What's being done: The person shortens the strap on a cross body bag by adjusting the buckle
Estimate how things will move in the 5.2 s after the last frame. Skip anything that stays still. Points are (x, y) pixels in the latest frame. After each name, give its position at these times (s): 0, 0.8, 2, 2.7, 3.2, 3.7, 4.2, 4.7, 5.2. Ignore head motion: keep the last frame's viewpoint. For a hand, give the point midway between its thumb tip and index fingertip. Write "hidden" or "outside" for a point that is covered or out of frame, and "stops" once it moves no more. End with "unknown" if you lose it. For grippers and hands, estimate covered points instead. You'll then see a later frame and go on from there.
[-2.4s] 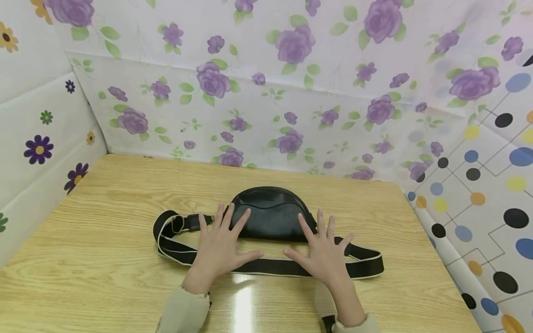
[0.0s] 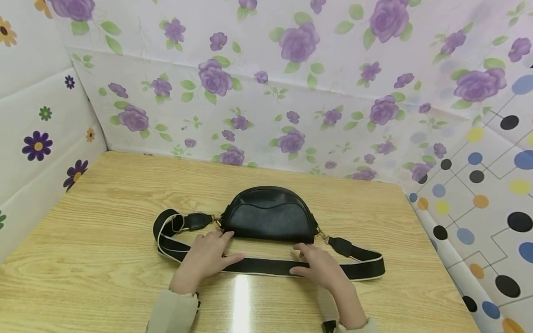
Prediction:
left hand: (236, 242) (232, 251) (220, 265) (230, 262) (238, 263) (248, 262) (257, 263) (257, 262) (254, 257)
right hand: (288, 256) (292, 268) (291, 274) (273, 271) (266, 269) (258, 262) (256, 262) (257, 259) (260, 256)

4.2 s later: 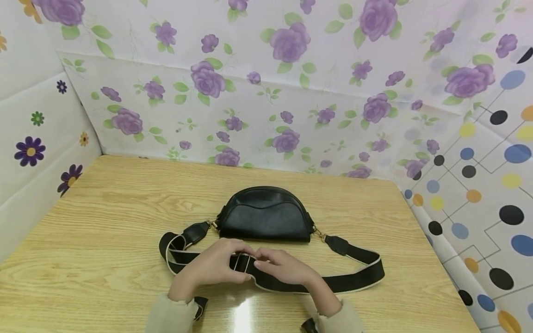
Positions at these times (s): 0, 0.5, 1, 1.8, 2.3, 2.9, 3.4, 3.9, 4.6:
black crossbody bag strap with white edges: (252, 268) (254, 265) (256, 262) (256, 262) (257, 263) (258, 265) (259, 263) stops
left hand: (252, 263) (252, 262) (249, 257) (250, 262) (254, 265) (255, 263) (253, 258) (250, 252) (252, 257)

